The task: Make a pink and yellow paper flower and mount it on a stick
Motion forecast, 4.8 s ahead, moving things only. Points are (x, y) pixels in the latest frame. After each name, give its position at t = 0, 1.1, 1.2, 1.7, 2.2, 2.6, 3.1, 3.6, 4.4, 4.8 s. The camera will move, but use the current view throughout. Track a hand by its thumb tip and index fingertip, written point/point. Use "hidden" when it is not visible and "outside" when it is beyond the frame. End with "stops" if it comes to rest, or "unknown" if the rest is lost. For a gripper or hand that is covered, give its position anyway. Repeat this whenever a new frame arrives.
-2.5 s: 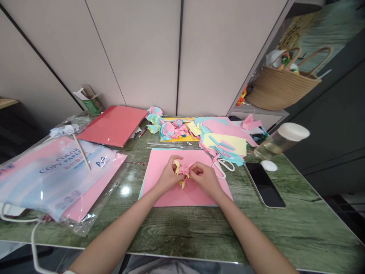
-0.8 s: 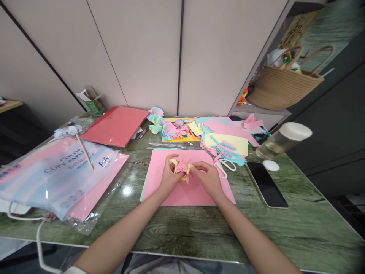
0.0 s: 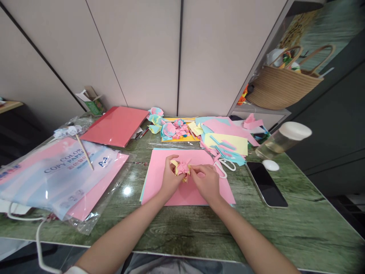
left hand: (186, 173)/(178, 158) (182, 171)/(176, 157) (182, 171)/(177, 157) (183, 172)/(177, 158) (183, 170)/(176, 157) (183, 171)/(177, 158) (183, 172)/(176, 159) (181, 167)/(177, 158) (184, 171)/(178, 160) (186, 173)/(181, 160)
right hand: (192, 169)/(190, 170) (191, 171)/(191, 169) (191, 172)/(189, 168) (195, 172)/(188, 165) (192, 172)/(186, 162) (192, 172)/(186, 163) (191, 174)/(185, 166) (193, 172)/(186, 161) (191, 174)/(192, 174) (192, 174)/(195, 176)

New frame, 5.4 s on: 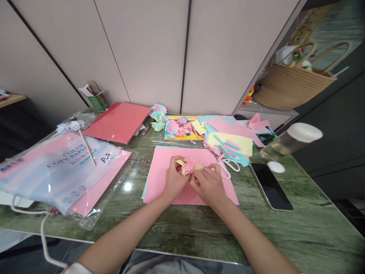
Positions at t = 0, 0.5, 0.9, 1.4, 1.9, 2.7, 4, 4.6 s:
pink and yellow paper flower: (188, 167) (180, 164) (188, 168) (185, 167) (187, 170) (192, 173) (189, 173) (189, 173)
left hand: (190, 172)/(185, 160) (181, 162)/(178, 156) (185, 166)/(182, 156) (185, 163)/(188, 162) (187, 165)/(189, 163) (189, 171)/(188, 154) (194, 175)/(195, 163) (193, 173)/(194, 169)
right hand: (196, 174)/(197, 181) (197, 171)/(196, 172) (197, 167)/(197, 163) (197, 173)/(194, 171) (199, 174)/(195, 174) (201, 168)/(200, 168) (199, 169)/(198, 169) (198, 172)/(197, 171)

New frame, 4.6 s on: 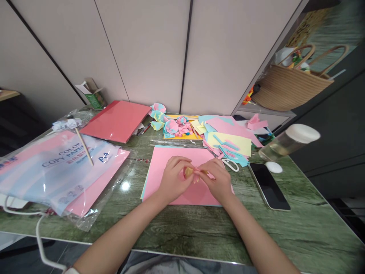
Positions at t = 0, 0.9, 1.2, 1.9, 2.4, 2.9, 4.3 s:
pink and yellow paper flower: (189, 173) (193, 168) (192, 171) (192, 177) (191, 176) (192, 176) (194, 166)
left hand: (193, 173)/(194, 169) (189, 172)/(194, 174) (190, 171)/(192, 174) (193, 169)/(191, 171) (192, 168)/(191, 172) (190, 172)/(191, 174) (191, 169)/(185, 151)
right hand: (198, 172)/(197, 172) (200, 173)/(195, 173) (198, 175)/(192, 169) (197, 171)/(196, 166) (197, 171)/(192, 167) (201, 174)/(193, 170) (201, 165)/(202, 164)

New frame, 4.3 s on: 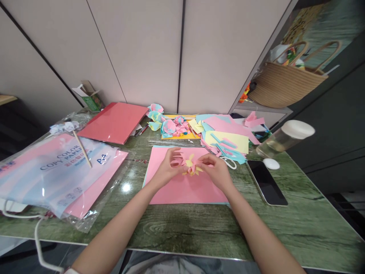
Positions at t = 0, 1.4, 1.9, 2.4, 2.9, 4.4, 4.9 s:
left hand: (188, 168)/(182, 150) (183, 170)/(182, 156) (182, 169)/(182, 155) (181, 170)/(183, 153) (182, 167)/(183, 150) (184, 170)/(186, 164) (183, 171)/(187, 165)

